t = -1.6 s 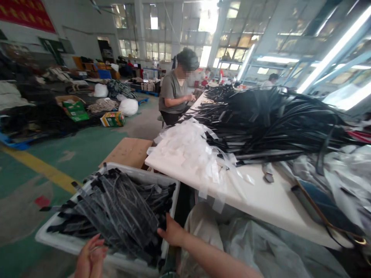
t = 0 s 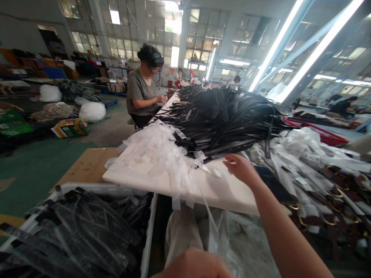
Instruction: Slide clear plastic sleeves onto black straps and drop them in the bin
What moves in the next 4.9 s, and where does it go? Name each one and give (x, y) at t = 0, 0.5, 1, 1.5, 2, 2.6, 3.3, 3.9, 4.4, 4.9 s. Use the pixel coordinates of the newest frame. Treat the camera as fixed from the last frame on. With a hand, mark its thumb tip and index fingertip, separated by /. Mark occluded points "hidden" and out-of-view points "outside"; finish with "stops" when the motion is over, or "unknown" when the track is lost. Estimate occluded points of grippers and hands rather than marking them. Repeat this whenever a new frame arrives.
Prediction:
black strap: hidden (247, 143) (192, 193) (187, 209) (186, 213) (189, 211) (190, 203) (186, 224) (181, 249) outside
clear plastic sleeve: (212, 228) (147, 259) outside outside outside outside (111, 276) outside outside outside
right hand: (227, 162)/(224, 161) (230, 147)/(228, 147) outside (120, 266)/(119, 271) (116, 274)/(123, 266) (125, 245)/(128, 252) (125, 263)/(134, 262) (135, 264)/(143, 269) outside outside

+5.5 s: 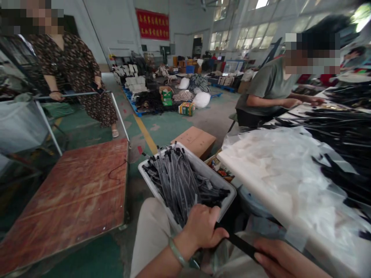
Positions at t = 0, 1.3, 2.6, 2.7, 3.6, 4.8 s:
black strap: (232, 239) (213, 206) (175, 155) (176, 155) hidden hidden
clear plastic sleeve: (190, 212) (199, 212) (178, 161) (178, 162) hidden hidden
clear plastic sleeve: hidden hidden hidden hidden (353, 234) outside
left hand: (238, 245)/(224, 220) (208, 196)/(217, 194) (141, 154)/(159, 150) (137, 158)/(154, 154) (233, 194)/(233, 185) outside
right hand: (244, 252)/(253, 269) (226, 215)/(230, 227) (180, 147)/(183, 151) (179, 135)/(180, 139) (363, 224)/(350, 217) unknown

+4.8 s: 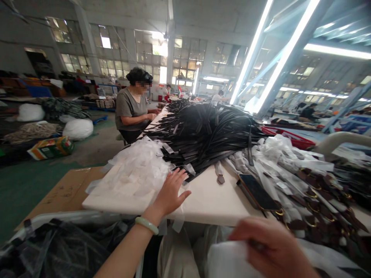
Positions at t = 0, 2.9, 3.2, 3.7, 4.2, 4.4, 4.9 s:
black strap: hidden (193, 226) (182, 241) (176, 240) (170, 242) (166, 241) (165, 240)
clear plastic sleeve: (226, 259) outside outside outside outside outside outside
left hand: (190, 191)/(188, 175) outside outside outside outside outside outside
right hand: (228, 238)/(228, 242) outside outside outside outside outside outside

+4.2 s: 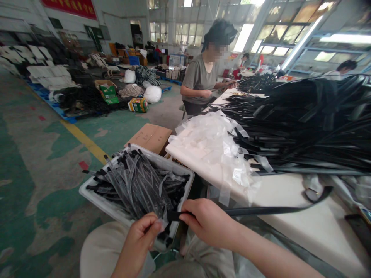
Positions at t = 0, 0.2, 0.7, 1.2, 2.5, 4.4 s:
black strap: (249, 211) (247, 208) (242, 206) (243, 214) (183, 230) (148, 180)
clear plastic sleeve: (159, 233) (158, 233) (158, 232) (158, 235) (162, 226) (149, 182)
left hand: (163, 220)/(158, 236) (164, 221)/(158, 237) (165, 223)/(159, 236) (163, 231)/(164, 236) (171, 216)/(167, 227) unknown
right hand: (182, 217)/(184, 222) (181, 218)/(183, 223) (180, 223)/(184, 225) (194, 229)/(197, 229) (200, 245)/(210, 250) (152, 186)/(152, 183)

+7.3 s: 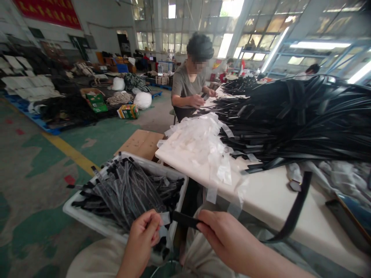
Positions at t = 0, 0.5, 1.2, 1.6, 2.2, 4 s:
black strap: (270, 241) (258, 237) (237, 235) (214, 241) (168, 228) hidden
clear plastic sleeve: (163, 225) (176, 231) (145, 235) (134, 231) (153, 226) hidden
left hand: (160, 212)/(158, 227) (176, 231)/(174, 239) (173, 232)/(173, 243) (177, 231)/(174, 239) (159, 214)/(159, 227) (173, 202)/(174, 189)
right hand: (200, 226)/(205, 236) (192, 234)/(196, 244) (198, 240)/(207, 249) (195, 242)/(203, 253) (179, 230)/(190, 241) (250, 181)/(252, 186)

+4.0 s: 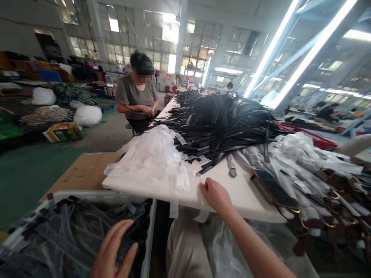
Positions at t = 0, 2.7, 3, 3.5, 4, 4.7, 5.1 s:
black strap: (223, 155) (233, 154) (219, 173) (205, 194) (205, 201) (158, 268) outside
clear plastic sleeve: (202, 202) (139, 273) (141, 272) (144, 277) outside outside outside
left hand: (130, 245)/(131, 226) (135, 266)/outside (136, 268)/outside (141, 277)/outside outside (132, 277)/outside outside
right hand: (205, 184)/(208, 188) (206, 175)/(208, 175) (201, 213)/(203, 215) (160, 266)/(157, 267) outside (170, 266)/(177, 273) (180, 276)/outside

